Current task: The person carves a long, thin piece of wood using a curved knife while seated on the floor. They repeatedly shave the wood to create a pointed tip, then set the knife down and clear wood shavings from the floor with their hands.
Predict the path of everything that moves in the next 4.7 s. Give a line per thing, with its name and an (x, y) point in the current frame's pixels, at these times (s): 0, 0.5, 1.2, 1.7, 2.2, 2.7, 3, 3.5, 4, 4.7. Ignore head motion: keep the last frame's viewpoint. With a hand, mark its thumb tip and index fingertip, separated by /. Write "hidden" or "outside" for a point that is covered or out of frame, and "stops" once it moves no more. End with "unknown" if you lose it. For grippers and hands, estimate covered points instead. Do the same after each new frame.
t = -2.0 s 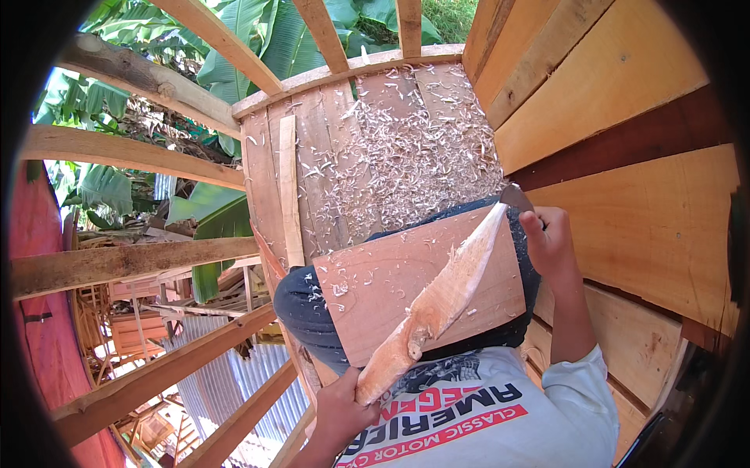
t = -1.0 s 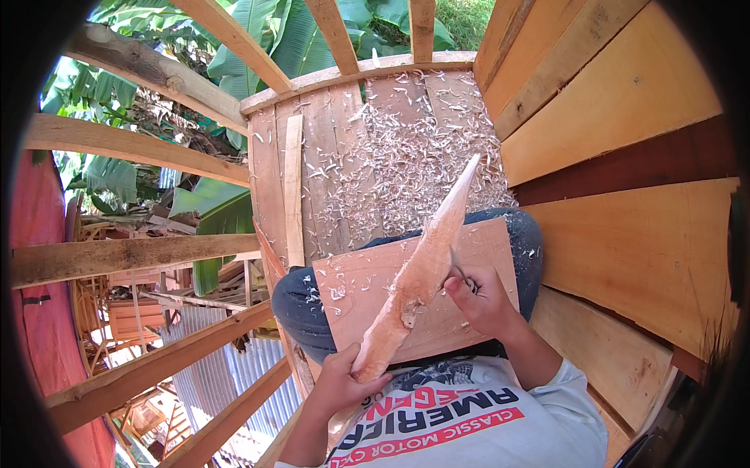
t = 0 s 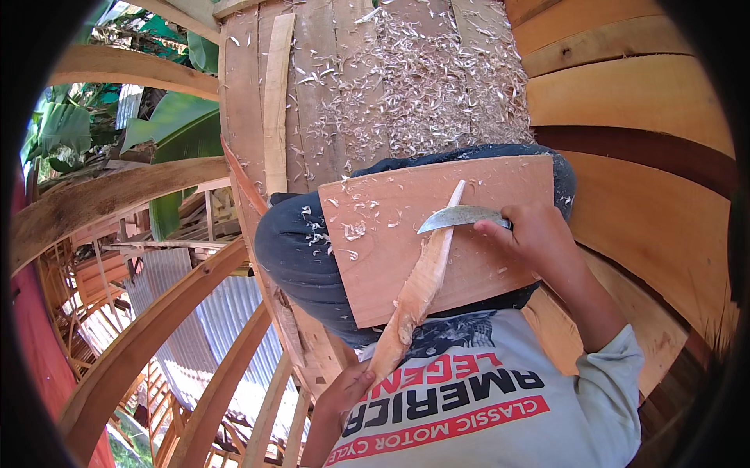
long pointed piece of wood: (416, 295) (419, 300) (422, 301) (419, 302) (420, 301) (409, 294) (409, 282) (407, 280) (392, 281) (398, 289)
curved knife with wooden handle: (490, 218) (495, 209) (515, 175) (500, 202) (499, 205) (480, 217) (481, 187) (503, 174) (466, 193) (469, 223)
left hand: (373, 372)/(388, 363) (374, 373)/(387, 368) (374, 373)/(390, 367) (369, 373)/(392, 369) (368, 372)/(392, 373) (366, 361)/(373, 384) (379, 361)/(372, 378) (385, 355)/(381, 366) (386, 351)/(389, 362) (387, 340)/(400, 348)
right hand: (478, 225)/(510, 228) (483, 216)/(513, 223) (502, 187)/(533, 194) (486, 210)/(520, 208) (485, 209)/(519, 211) (462, 229)/(502, 228) (462, 200)/(503, 192) (489, 187)/(526, 193) (445, 209)/(485, 192) (454, 222)/(495, 219)

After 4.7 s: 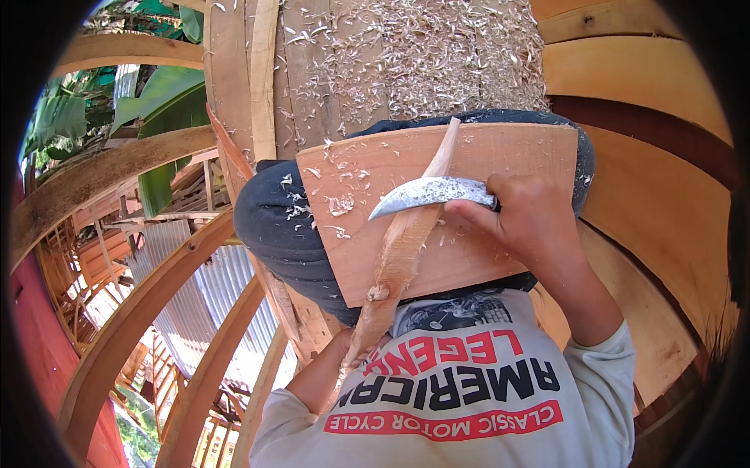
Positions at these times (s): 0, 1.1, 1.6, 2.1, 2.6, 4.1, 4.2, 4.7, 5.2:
long pointed piece of wood: (396, 260) (388, 252) (407, 269) (406, 273) (406, 272) (403, 270) (405, 269) (411, 267) (411, 265)
curved knife with wooden handle: (473, 193) (491, 176) (514, 174) (550, 145) (533, 169) (540, 167) (576, 145) (516, 196) (554, 177)
left hand: (382, 315)/(397, 323) (360, 355)/(366, 352) (364, 356)/(369, 358) (362, 361)/(368, 360) (363, 359)/(369, 358) (360, 362)/(370, 350) (361, 357)/(370, 348) (369, 357)/(373, 357) (369, 359)/(371, 358)
right hand: (456, 192)/(504, 190) (481, 171)/(523, 183) (502, 179)/(535, 189) (538, 161)/(565, 181) (520, 179)/(550, 192) (529, 177)/(559, 190) (565, 151)/(581, 181) (496, 206)/(533, 209) (539, 183)/(567, 203)

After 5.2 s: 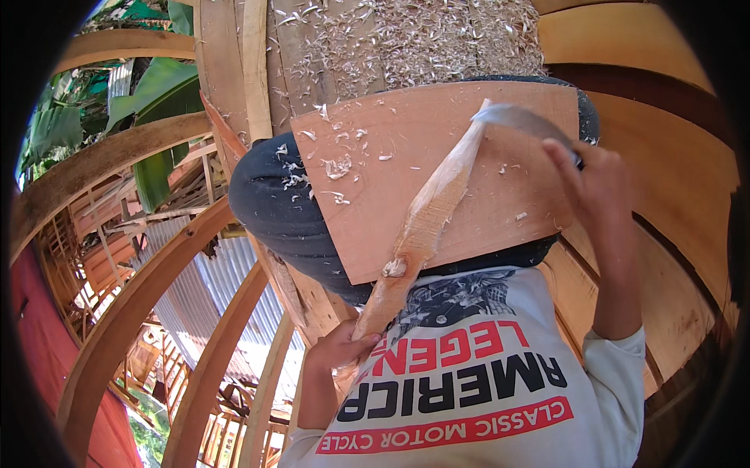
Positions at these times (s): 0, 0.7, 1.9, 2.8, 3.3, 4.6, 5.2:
long pointed piece of wood: (415, 241) (417, 246) (425, 240) (415, 250) (418, 248) (427, 256) (395, 242)
curved knife with wooden handle: (555, 138) (590, 94) (522, 162) (595, 114) (578, 109) (590, 109) (554, 183)
left hand: (377, 340)/(379, 339) (381, 337)/(385, 331) (382, 340)/(386, 332) (378, 341)/(380, 340) (381, 337)/(383, 334) (386, 347)/(381, 331) (377, 350)/(353, 338)
right hand: (541, 143)/(571, 166) (576, 95)/(591, 128) (500, 172)/(539, 164) (584, 121)/(598, 150) (561, 117)/(588, 146) (574, 113)/(594, 147) (544, 190)/(564, 204)

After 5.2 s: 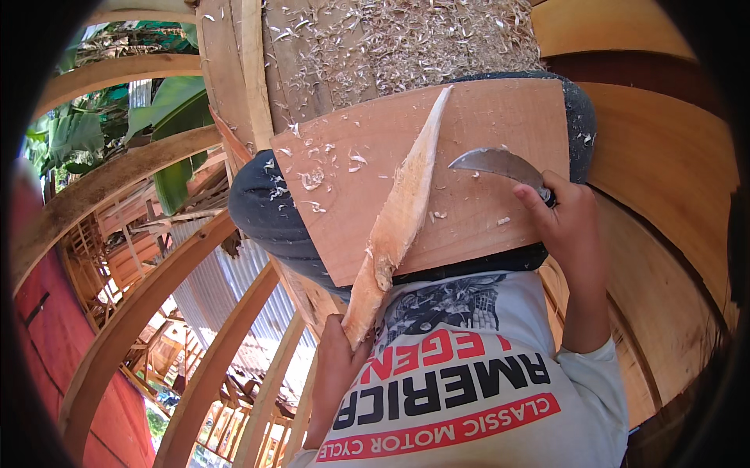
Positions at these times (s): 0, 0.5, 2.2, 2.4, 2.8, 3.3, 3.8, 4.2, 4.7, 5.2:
long pointed piece of wood: (391, 238) (390, 237) (424, 252) (441, 237) (425, 237) (412, 185) stops
curved knife with wooden handle: (530, 179) (480, 164) (502, 129) (497, 164) (426, 171) (393, 116) stops
rectangular plywood board: (429, 177) (429, 177) (429, 177) (429, 177) (429, 177) (429, 177) (429, 177) (425, 177) (408, 154) (414, 156)
left hand: (368, 337)/(346, 324) (363, 345)/(352, 326) (364, 323)/(348, 297) (361, 307)/(349, 286) (332, 234)/(312, 202) (257, 16)/(255, 11) (342, 59)/(338, 51) (347, 130)/(354, 107) (329, 114)/(317, 83) (332, 114)/(321, 85)
right hand: (514, 186)/(543, 200) (469, 182)/(501, 186) (502, 160)/(521, 142) (500, 185)/(513, 165) (453, 189)/(458, 171) (433, 60)/(445, 46) (438, 82)/(452, 76) (455, 102)/(462, 108) (447, 82)/(448, 85) (451, 92)/(448, 98)

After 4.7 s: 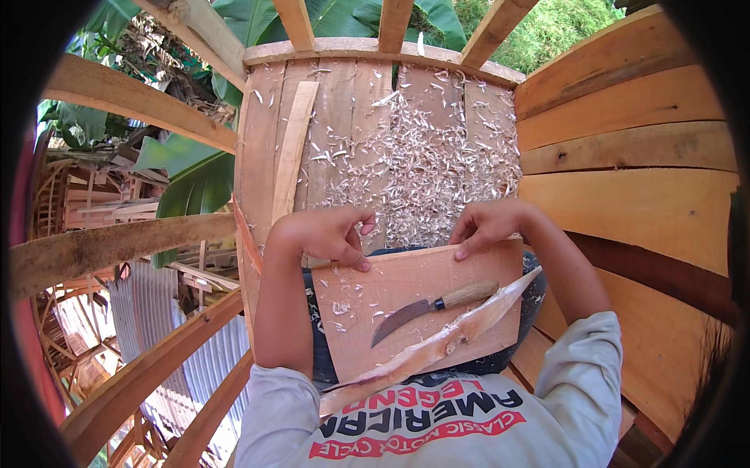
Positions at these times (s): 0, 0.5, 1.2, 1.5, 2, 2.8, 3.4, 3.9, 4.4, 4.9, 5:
curved knife with wooden handle: (432, 305) (432, 305) (432, 305) (432, 305) (432, 305) (432, 305) (432, 305) (432, 305) (424, 302) (412, 333) (408, 339)
pile of pale wood shavings: (424, 173) (424, 173) (424, 173) (424, 173) (424, 173) (424, 173) (412, 142) (408, 142) (408, 157) stops
left hand: (366, 268)/(360, 235) (365, 266)/(361, 236) (376, 262)/(375, 230) (374, 258)/(378, 228) (375, 275)/(383, 245) (372, 202)/(360, 188) (368, 193)/(358, 180) (357, 186)/(349, 173) (357, 182)/(348, 169) (298, 212)/(293, 193) (266, 244)/(261, 226)
right hand: (458, 260)/(454, 257) (456, 266)/(449, 265) (455, 266)/(447, 264) (454, 265)/(448, 260) (463, 297)/(449, 272) (429, 236)/(433, 236) (422, 143)/(427, 135) (419, 150)/(417, 134) (458, 291)/(454, 263) (464, 317)/(457, 302) (460, 318)/(454, 300)

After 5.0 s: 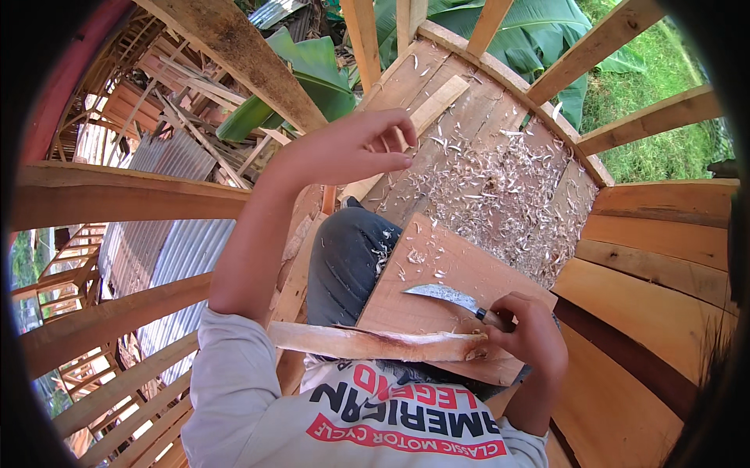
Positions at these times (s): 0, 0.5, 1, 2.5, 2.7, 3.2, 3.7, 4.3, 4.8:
curved knife with wooden handle: (475, 309) (419, 288) (214, 301) hidden hidden (282, 256) hidden hidden hidden
left hand: (410, 160)/(408, 146) (389, 326)/(389, 303) (253, 317)/(246, 325) (273, 332)/(259, 329) (263, 321)/(252, 312) (276, 276)/(267, 270) (243, 253)/(241, 252) (402, 311)/(375, 286) (401, 336)/(376, 304)
right hand: (495, 327)/(498, 310) (412, 324)/(425, 287) (377, 398)/(392, 308) (588, 321)/(594, 304) (585, 318)/(589, 299) (583, 327)/(589, 306) (567, 297)/(572, 279) (526, 299)/(533, 286) (527, 303)/(538, 288)

